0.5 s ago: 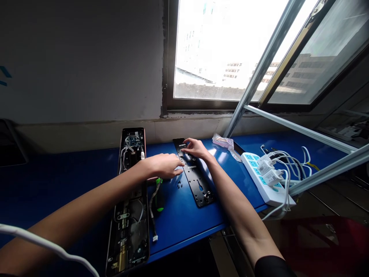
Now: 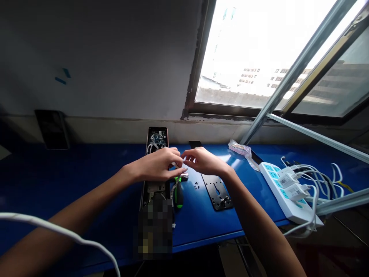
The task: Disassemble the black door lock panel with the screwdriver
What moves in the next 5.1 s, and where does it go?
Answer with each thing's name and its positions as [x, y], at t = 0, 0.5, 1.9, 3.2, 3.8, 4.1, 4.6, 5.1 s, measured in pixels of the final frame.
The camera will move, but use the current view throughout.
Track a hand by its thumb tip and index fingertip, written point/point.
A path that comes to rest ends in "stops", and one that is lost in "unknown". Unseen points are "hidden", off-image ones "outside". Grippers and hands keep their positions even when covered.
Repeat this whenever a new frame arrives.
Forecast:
white wrapped connector cable: [173, 189] [171, 168] [164, 161] [175, 155] [207, 159] [213, 160] [203, 169] [204, 166]
left hand: [186, 172]/[178, 177] [160, 157]/[159, 157] [160, 154]/[160, 140] [171, 139]/[180, 137] [198, 141]/[199, 142] [199, 155]/[200, 152] [191, 173]/[190, 169] [191, 173]/[188, 169]
right hand: [186, 162]/[182, 164] [170, 155]/[164, 150] [158, 143]/[160, 140] [182, 144]/[178, 143] [211, 147]/[201, 145] [206, 153]/[204, 155] [197, 167]/[198, 165] [198, 163]/[200, 161]

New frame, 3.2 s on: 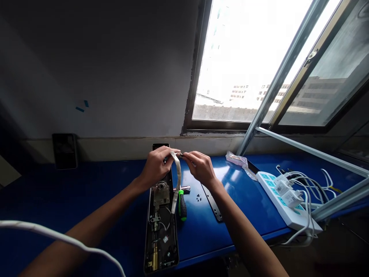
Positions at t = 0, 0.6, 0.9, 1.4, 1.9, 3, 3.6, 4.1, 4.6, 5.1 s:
white wrapped connector cable: [178, 169] [206, 171] [212, 172] [204, 181] [205, 178] hidden [198, 176] stops
small square metal cover plate: [161, 194] [161, 194] [161, 194] [161, 194] [161, 194] [161, 194] [161, 195] [188, 181] [197, 186] [197, 188]
left hand: [175, 155]/[182, 153] [197, 155]/[198, 156] [199, 168]/[200, 165] [193, 185]/[192, 182] [193, 185]/[190, 182] [181, 176]/[184, 176] [160, 177]/[163, 180] [176, 175]/[177, 179] [189, 187]/[189, 190] [190, 189]/[187, 192]
right hand: [184, 158]/[180, 158] [208, 160]/[201, 158] [205, 166]/[204, 168] [198, 180]/[199, 178] [199, 175]/[200, 173] [188, 176]/[187, 174] [161, 191]/[160, 188] [188, 177]/[185, 173] [194, 182]/[194, 178] [193, 186]/[193, 180]

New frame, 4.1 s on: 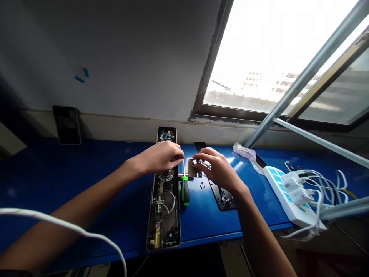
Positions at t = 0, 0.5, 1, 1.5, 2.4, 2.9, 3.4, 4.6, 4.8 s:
green and black screwdriver: [185, 188] [185, 188] [185, 188] [185, 188] [185, 188] [185, 188] [185, 188] [195, 170] [207, 146]
small square metal cover plate: [194, 168] [201, 173] [202, 175] [204, 184] hidden hidden [200, 179] stops
left hand: [183, 161]/[183, 165] [194, 174]/[194, 177] [195, 176]/[192, 179] [195, 176]/[192, 179] [165, 163]/[171, 167] [168, 160]/[172, 164] [195, 176]/[193, 180] [161, 166]/[170, 161] [152, 169]/[160, 163]
right hand: [195, 164]/[191, 160] [199, 169]/[199, 165] [197, 173]/[197, 167] [201, 180]/[203, 178] [171, 175]/[169, 168] [172, 172]/[170, 170] [203, 176]/[201, 175] [192, 171]/[195, 167] [203, 149]/[207, 137]

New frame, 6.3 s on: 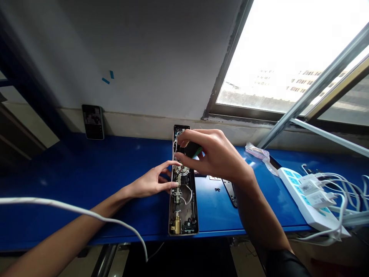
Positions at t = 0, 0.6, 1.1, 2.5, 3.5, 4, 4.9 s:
green and black screwdriver: [190, 152] [190, 151] [188, 151] [187, 151] [186, 149] [187, 148] [235, 157]
left hand: [179, 184]/[180, 165] [180, 182]/[181, 167] [180, 181]/[181, 164] [176, 177]/[179, 168] [175, 176]/[179, 171] [177, 177]/[179, 170] [204, 178]/[204, 184]
right hand: [180, 156]/[178, 149] [180, 154]/[171, 149] [185, 154]/[170, 142] [185, 153]/[175, 142] [184, 154]/[176, 142] [191, 154]/[179, 141] [230, 159]/[221, 150]

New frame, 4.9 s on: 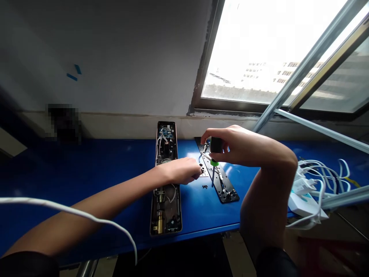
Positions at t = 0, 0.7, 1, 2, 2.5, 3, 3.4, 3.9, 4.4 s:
green and black screwdriver: [215, 154] [222, 155] [223, 153] [219, 154] [209, 153] [164, 152] [160, 152] [161, 156] [157, 164]
left hand: [189, 177]/[189, 184] [194, 176]/[194, 181] [196, 172]/[196, 176] [197, 170]/[194, 177] [190, 167]/[189, 171] [153, 180]/[164, 170] [152, 184]/[163, 174] [156, 186]/[163, 172] [158, 186]/[162, 168]
right hand: [211, 156]/[202, 147] [219, 158]/[208, 147] [221, 156]/[210, 145] [217, 157]/[206, 147] [206, 159]/[197, 147] [164, 157]/[154, 143] [159, 157]/[148, 143] [143, 165]/[152, 154] [156, 166]/[138, 161]

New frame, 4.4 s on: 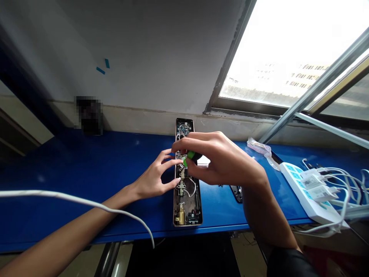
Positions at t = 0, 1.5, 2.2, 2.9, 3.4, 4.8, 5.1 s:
green and black screwdriver: [191, 157] [186, 152] [183, 150] [182, 153] [183, 148] [196, 140] [221, 136]
left hand: [179, 180]/[183, 163] [178, 179]/[182, 165] [179, 179]/[183, 165] [179, 179]/[183, 165] [179, 179]/[183, 166] [178, 169]/[180, 168] [183, 165]/[186, 164]
right hand: [190, 159]/[173, 153] [183, 153]/[165, 143] [178, 152]/[163, 142] [177, 153]/[164, 143] [179, 153]/[166, 143] [198, 145]/[190, 134] [219, 140]/[216, 128]

